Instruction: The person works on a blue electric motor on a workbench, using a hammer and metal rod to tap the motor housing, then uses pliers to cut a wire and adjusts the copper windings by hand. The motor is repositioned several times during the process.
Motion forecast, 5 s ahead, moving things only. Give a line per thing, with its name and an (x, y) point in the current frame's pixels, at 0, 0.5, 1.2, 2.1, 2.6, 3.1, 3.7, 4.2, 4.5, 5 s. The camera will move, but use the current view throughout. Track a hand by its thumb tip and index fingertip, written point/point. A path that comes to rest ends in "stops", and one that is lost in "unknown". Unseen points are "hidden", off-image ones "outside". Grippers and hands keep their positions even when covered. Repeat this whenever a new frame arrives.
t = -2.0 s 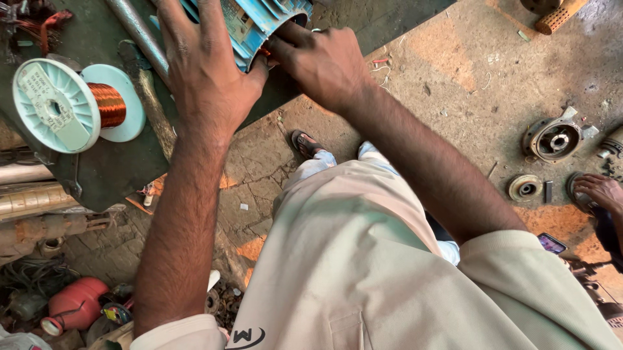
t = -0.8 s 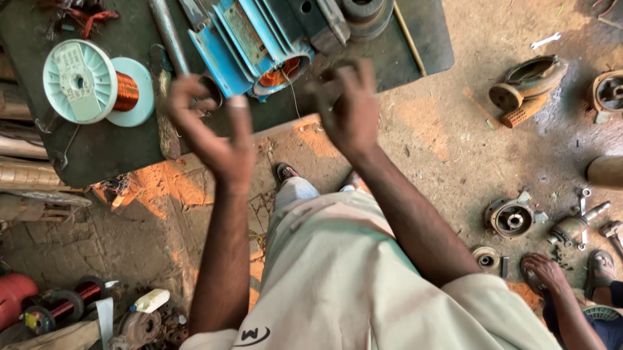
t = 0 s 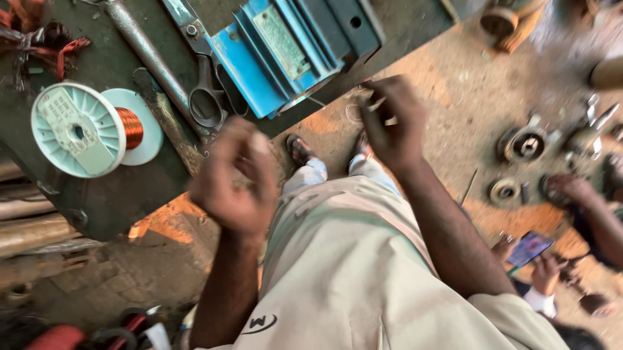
long white string: (336, 105) (375, 104) (332, 93) (388, 117) (377, 128) (374, 125) (383, 123) (331, 128) (308, 123) (307, 115)
left hand: (266, 129)/(250, 112) (306, 90)/(300, 81) (292, 102)/(286, 97) (261, 89)/(273, 78) (283, 112)/(292, 108) (287, 101)/(284, 103) (268, 84)/(281, 75) (298, 149)/(297, 120) (327, 156)/(326, 141) (290, 119)/(283, 102)
right hand: (358, 98)/(363, 76) (318, 122)/(325, 112) (401, 105)/(365, 94) (302, 116)/(310, 138) (308, 122)/(316, 140) (305, 124)/(312, 136) (305, 125)/(308, 142) (346, 161)/(331, 139) (357, 145)/(354, 142) (327, 120)/(338, 120)

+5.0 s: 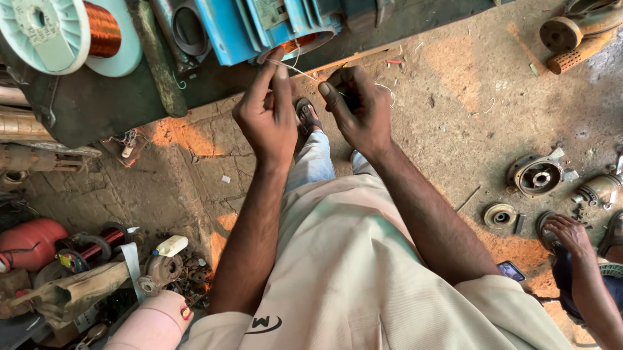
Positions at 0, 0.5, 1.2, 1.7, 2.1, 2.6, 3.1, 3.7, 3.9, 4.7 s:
large metal scissors: (187, 26) (187, 26) (187, 26) (187, 26) (187, 26) (187, 26) (187, 26) outside outside (447, 144)
long white string: (304, 74) (315, 70) (326, 94) (315, 63) (313, 56) (335, 107) (325, 80) (319, 83) (316, 102) (329, 94)
left hand: (283, 72)/(280, 51) (299, 41)/(289, 32) (289, 61)/(281, 47) (275, 61)/(288, 52) (297, 60)/(308, 58) (318, 49)/(330, 50) (324, 49)/(341, 50) (324, 54)/(341, 58) (312, 56)/(329, 58) (311, 59)/(324, 63)
right hand: (324, 85)/(336, 88) (327, 80)/(336, 85) (347, 139)/(349, 160) (361, 89)/(362, 78) (360, 96)/(345, 87) (331, 144)/(330, 120) (235, 34)/outside (168, 17)/(196, 26) (137, 93)/(152, 61) (472, 179)/(471, 143)

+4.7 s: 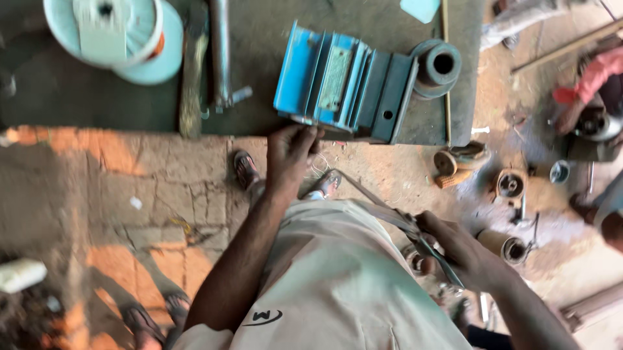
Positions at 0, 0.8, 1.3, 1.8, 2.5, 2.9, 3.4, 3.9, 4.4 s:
large metal scissors: (407, 226) (389, 160) (389, 154) (388, 152) (386, 152) (388, 152) (387, 153) (385, 157) (388, 165)
long white string: (319, 160) (324, 170) stops
left hand: (315, 130)/(322, 135) (314, 129)/(321, 133) (315, 131)/(322, 131) (314, 131)/(322, 131) (315, 131)/(322, 130) (316, 132)/(324, 132) (316, 132)/(323, 133) (314, 135)/(321, 133) (314, 149)/(320, 150)
right hand: (421, 256)/(419, 228) (422, 184)/(422, 189) (421, 177)/(423, 178) (424, 178)/(420, 171) (422, 175)/(422, 173) (422, 174)/(423, 169) (421, 185)/(419, 175) (418, 179)/(414, 175) (411, 187)/(416, 184)

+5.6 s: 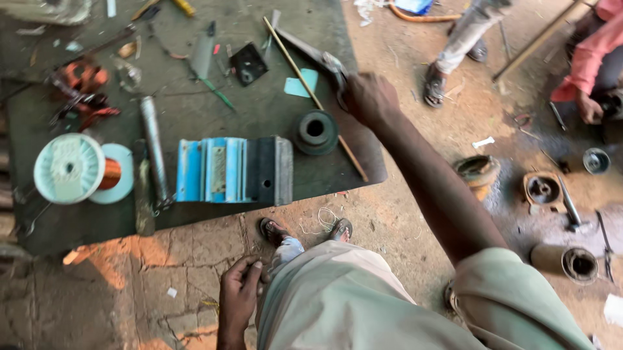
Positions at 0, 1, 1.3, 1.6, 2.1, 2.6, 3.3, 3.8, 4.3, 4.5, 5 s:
blue electric motor: (234, 171) (234, 171) (234, 171) (234, 171) (230, 172) (222, 167) (224, 124) (201, 158) stops
large metal scissors: (329, 64) (309, 69) stops
long white string: (319, 222) (263, 248) (238, 259) (252, 242) (209, 238) (181, 234) (187, 231) (201, 236) (240, 227) (245, 222) (226, 219)
right hand: (345, 94)/(354, 96) (371, 136)/(369, 130) (350, 162)/(351, 153) (301, 216)/(302, 136) (246, 211)/(243, 137) (255, 218)/(209, 129) (262, 152)/(235, 83) (213, 150)/(200, 107) (162, 191)/(143, 166) (183, 247)/(175, 234) (256, 249)/(258, 231)

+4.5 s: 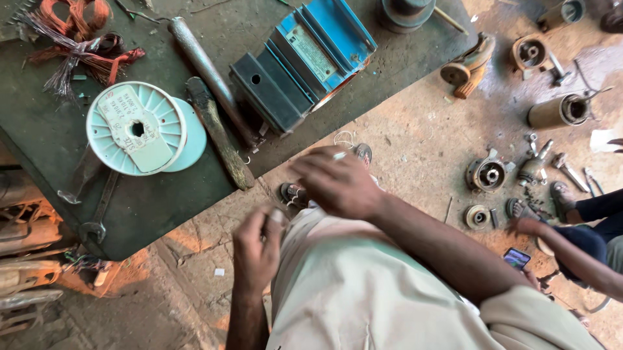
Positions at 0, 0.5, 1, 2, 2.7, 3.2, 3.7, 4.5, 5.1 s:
blue electric motor: (304, 63) (304, 63) (330, 40) (304, 35) (305, 59) (317, 50) (315, 48) (319, 64) (319, 64)
long white string: (343, 139) (334, 137) (356, 135) (327, 142) (300, 141) (339, 134) (352, 134) (351, 130) (310, 203)
left hand: (276, 213)/(284, 212) (296, 142)/(246, 91) (319, 123)/(272, 59) (278, 112)/(228, 44) (285, 131)/(244, 72) (302, 119)/(260, 53) (302, 119)/(252, 58) (295, 146)/(229, 126) (251, 187)/(255, 196)
right hand: (297, 184)/(289, 170) (364, 164)/(360, 144) (392, 146)/(390, 126) (336, 107)/(328, 125) (338, 115)/(329, 84) (381, 91)/(382, 88) (398, 70)/(399, 58) (395, 116)/(394, 106) (331, 210)/(326, 209)

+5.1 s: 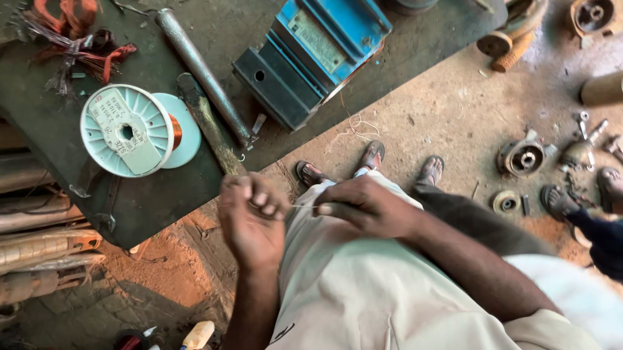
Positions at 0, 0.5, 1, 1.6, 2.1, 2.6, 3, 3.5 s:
long white string: (302, 205) (337, 165) (344, 198) (419, 155) (448, 138) (431, 170) (418, 196) hidden
left hand: (241, 189)/(247, 196) (317, 199)/(322, 185) (305, 166)/(312, 166) (432, 191)/(422, 160) (387, 156)/(386, 135) (342, 163)/(333, 152) (345, 174)/(319, 143) (355, 182)/(357, 170)
right hand: (322, 213)/(319, 210) (344, 189)/(342, 182) (357, 203)/(361, 193) (387, 121)/(394, 120) (379, 112)/(387, 118) (382, 108)/(389, 122) (382, 102)/(392, 115) (352, 115)/(367, 107)

